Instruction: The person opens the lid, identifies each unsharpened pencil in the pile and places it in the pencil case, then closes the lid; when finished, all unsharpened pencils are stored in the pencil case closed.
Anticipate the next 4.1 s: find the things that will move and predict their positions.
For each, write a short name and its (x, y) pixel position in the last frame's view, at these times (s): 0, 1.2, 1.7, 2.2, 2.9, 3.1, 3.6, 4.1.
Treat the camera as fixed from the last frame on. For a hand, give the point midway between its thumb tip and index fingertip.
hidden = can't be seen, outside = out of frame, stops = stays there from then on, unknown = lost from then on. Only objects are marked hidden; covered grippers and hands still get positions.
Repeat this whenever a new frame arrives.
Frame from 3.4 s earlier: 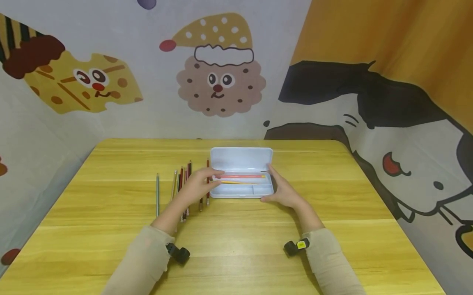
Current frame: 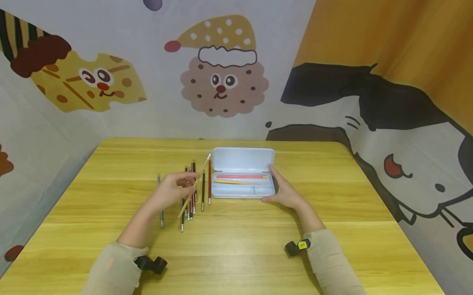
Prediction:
yellow and black striped pencil: (194, 186) (234, 174) (241, 175) (242, 178) stops
left hand: (199, 182) (236, 175) (243, 176) (244, 178) (246, 180) (246, 180) (238, 177) (214, 180)

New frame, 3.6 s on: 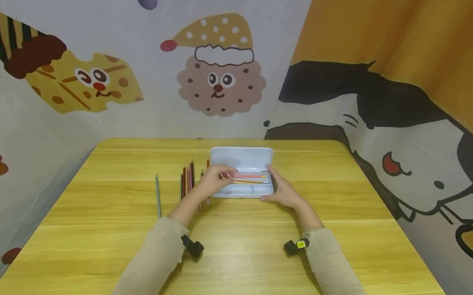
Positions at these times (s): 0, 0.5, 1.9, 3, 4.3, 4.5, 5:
dark blue striped pencil: (181, 193) (181, 193) (178, 202) (169, 201) (196, 181) (208, 176) (230, 171)
left hand: (236, 177) (212, 179) (182, 194) (181, 192) (216, 181) (223, 179) (238, 174)

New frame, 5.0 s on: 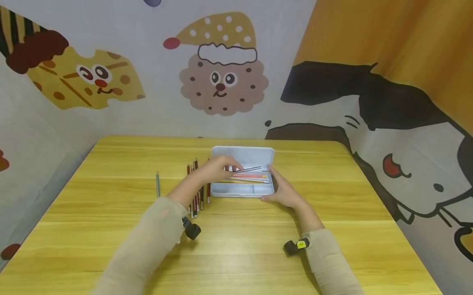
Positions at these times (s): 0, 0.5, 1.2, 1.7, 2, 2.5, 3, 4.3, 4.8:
dark blue striped pencil: (235, 172) (241, 173) (242, 178) (241, 178) stops
left hand: (240, 173) (246, 175) (247, 178) (248, 179) (249, 179) (249, 180) (248, 181) (196, 186) (193, 190)

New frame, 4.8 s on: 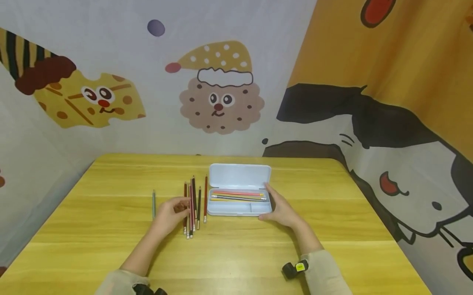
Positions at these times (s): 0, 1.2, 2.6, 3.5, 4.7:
yellow pencil: (188, 211) (186, 211) (183, 209) (191, 203) (236, 188)
dark red sharpened pencil: (186, 208) (180, 209) (176, 212) stops
left hand: (191, 207) (191, 210) (187, 210) (197, 200) (234, 191)

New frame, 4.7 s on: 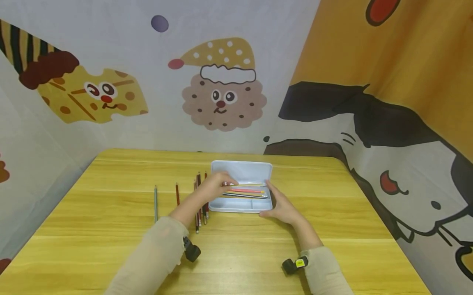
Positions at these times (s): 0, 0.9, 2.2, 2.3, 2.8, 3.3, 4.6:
pink and black striped pencil: (196, 207) (196, 207) (196, 207) (196, 207) (196, 207) (191, 208) (185, 214)
left hand: (236, 188) (240, 192) (225, 195) (222, 196) (204, 202) (200, 206) (199, 205)

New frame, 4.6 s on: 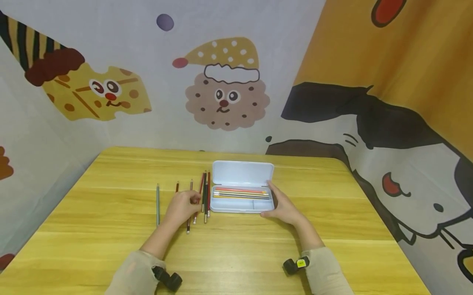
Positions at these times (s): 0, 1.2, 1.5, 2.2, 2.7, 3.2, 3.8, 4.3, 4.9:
red striped pencil: (200, 197) (199, 198) (200, 198) (200, 199) (199, 198) (194, 194) (204, 194) (230, 188) (242, 188)
left hand: (201, 204) (202, 196) (202, 195) (204, 197) (205, 196) (200, 191) (209, 195) (228, 193) (238, 191)

